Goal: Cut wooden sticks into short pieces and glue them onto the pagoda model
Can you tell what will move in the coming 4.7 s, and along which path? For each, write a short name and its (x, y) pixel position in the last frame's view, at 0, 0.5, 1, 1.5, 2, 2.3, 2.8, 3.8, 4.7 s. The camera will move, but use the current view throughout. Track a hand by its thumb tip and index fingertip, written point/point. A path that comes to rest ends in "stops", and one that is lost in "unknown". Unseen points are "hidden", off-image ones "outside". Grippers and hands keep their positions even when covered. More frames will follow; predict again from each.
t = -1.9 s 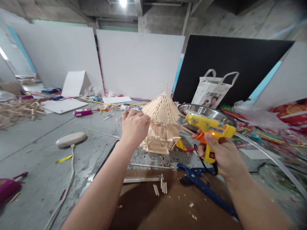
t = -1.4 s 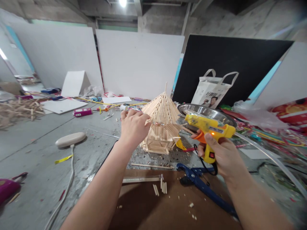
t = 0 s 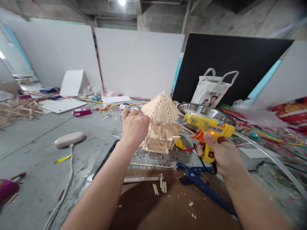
yellow hot glue gun: (210, 129) (209, 129) (208, 129) (209, 129) (209, 129) (212, 128) (224, 125) (230, 124) (224, 124)
left hand: (147, 119)/(148, 126) (146, 119)/(148, 125) (146, 119)/(148, 124) (147, 119)/(148, 124) (149, 121)/(149, 118) (158, 128)/(158, 132) (178, 159)/(176, 164) (157, 135)/(157, 138) (141, 128)/(140, 132)
right hand: (205, 134)/(199, 133) (205, 134)/(198, 133) (205, 134)/(197, 133) (204, 134)/(197, 133) (205, 134)/(198, 133) (209, 132)/(200, 131) (221, 130)/(211, 128) (227, 129)/(216, 127) (222, 130)/(211, 129)

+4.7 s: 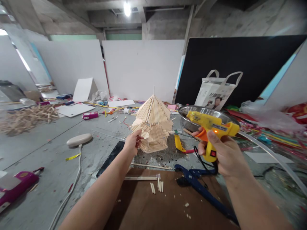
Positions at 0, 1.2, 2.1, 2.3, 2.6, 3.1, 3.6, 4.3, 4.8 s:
yellow hot glue gun: (212, 127) (209, 128) (206, 129) (206, 129) (199, 129) (175, 127) (174, 129) stops
short wooden stick piece: (152, 188) hidden hidden hidden hidden (140, 122) (144, 125) stops
left hand: (141, 130)/(139, 134) (153, 181)/(150, 180) (157, 193)/(156, 194) (156, 187)/(155, 189) (150, 149)/(152, 147) (140, 123)/(141, 127) (142, 128)/(144, 131) stops
right hand: (209, 132)/(201, 131) (206, 133)/(198, 130) (202, 135)/(196, 133) (201, 134)/(195, 134) (192, 135)/(187, 138) (169, 137)/(169, 137) (169, 137)/(169, 140) stops

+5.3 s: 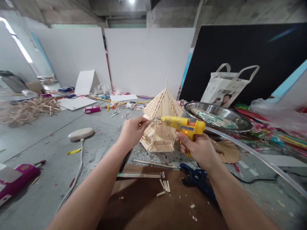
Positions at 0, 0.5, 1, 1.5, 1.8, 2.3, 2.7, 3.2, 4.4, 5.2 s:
yellow hot glue gun: (184, 127) (184, 127) (194, 122) (193, 122) (194, 121) (203, 119) (205, 119) (205, 119) stops
short wooden stick piece: (151, 120) (149, 120) (160, 125) (174, 133) (174, 132) (148, 119) hidden hidden hidden hidden
left hand: (149, 123)/(149, 125) (147, 123)/(147, 124) (157, 128)/(156, 130) (174, 134)/(171, 143) (172, 131)/(169, 140) (145, 121)/(146, 123) (146, 121)/(146, 125) stops
right hand: (178, 135)/(179, 140) (177, 134)/(177, 139) (188, 128)/(183, 127) (195, 125)/(183, 124) (195, 125)/(184, 124) (198, 123)/(191, 122) (201, 123)/(195, 123) (201, 123)/(194, 123) (198, 125)/(192, 124) (198, 125)/(191, 125)

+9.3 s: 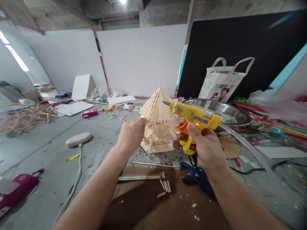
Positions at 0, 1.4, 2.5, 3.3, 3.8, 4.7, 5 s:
yellow hot glue gun: (195, 118) (196, 118) (217, 113) (213, 114) (210, 114) stops
left hand: (143, 123)/(145, 124) (144, 124)/(145, 120) (162, 140)/(157, 144) (145, 123)/(146, 122) stops
right hand: (190, 125)/(184, 123) (191, 124)/(184, 124) (210, 119)/(202, 119) (208, 120)/(199, 121) (205, 120)/(197, 120) (204, 121)/(195, 122) (202, 121)/(194, 121)

